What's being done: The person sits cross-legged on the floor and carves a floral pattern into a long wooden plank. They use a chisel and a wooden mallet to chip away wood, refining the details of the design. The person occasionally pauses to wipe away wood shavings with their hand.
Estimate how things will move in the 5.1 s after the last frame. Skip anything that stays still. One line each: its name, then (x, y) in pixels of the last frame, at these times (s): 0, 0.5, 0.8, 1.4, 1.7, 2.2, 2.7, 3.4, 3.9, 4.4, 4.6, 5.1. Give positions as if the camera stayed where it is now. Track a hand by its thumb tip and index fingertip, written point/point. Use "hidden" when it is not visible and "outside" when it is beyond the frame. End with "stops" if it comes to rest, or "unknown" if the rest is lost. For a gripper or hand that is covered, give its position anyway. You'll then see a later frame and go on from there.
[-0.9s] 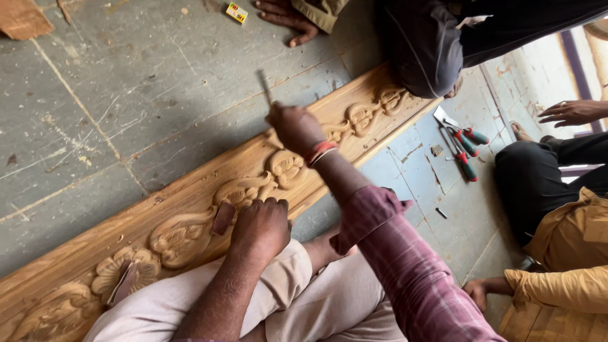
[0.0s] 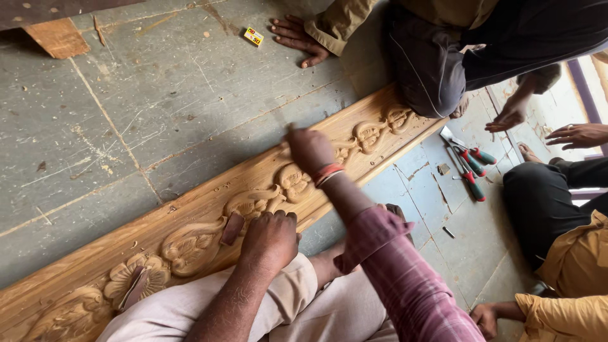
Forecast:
flat metal carving chisel: (293, 133) (310, 109) (229, 152) (355, 185) (366, 190) (343, 209) (329, 229) (325, 220) (346, 210) (347, 200) (331, 201) (348, 208)
left hand: (297, 235)/(287, 228) (299, 234)/(289, 226) (297, 233)/(287, 222) (296, 234)/(286, 222) (291, 236)/(288, 221) (292, 235)/(292, 222) (282, 228)/(285, 216) (279, 233)/(282, 218) (277, 235)/(281, 213) (281, 236)/(282, 217) (285, 237)/(286, 220) (275, 237)/(275, 226)
right hand: (282, 144)/(288, 134) (305, 128)/(314, 127) (249, 158)/(252, 150) (390, 196)/(358, 177) (398, 197)/(364, 178) (337, 204)/(339, 201) (329, 213)/(333, 211) (315, 215)/(319, 213) (333, 205)/(332, 196) (338, 199)/(337, 187) (341, 203)/(327, 194) (363, 209)/(341, 197)

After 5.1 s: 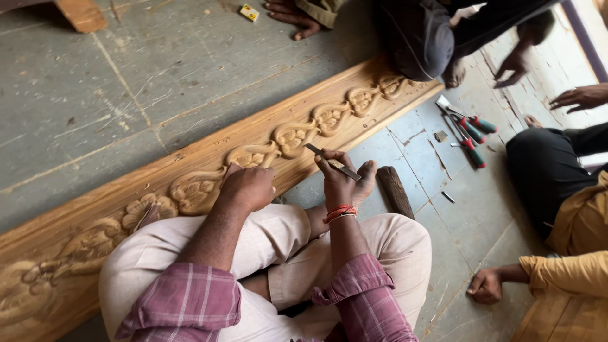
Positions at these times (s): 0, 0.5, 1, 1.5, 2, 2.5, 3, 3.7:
flat metal carving chisel: (333, 162) (288, 181) (299, 172) (344, 158) (442, 253) hidden hidden hidden
left hand: (267, 188)/(268, 181) (263, 187)/(267, 180) (263, 189)/(267, 185) (237, 183)/(235, 183) (242, 180)/(225, 181) (290, 171)/(281, 164) (301, 177)/(288, 170) (293, 173)/(283, 166)
right hand: (347, 162)/(328, 155) (289, 173)/(290, 166) (294, 165)/(295, 162) (349, 157)/(341, 154) (438, 246)/(444, 252) (406, 285)/(399, 279) (423, 271)/(430, 265) (395, 165)/(396, 161)

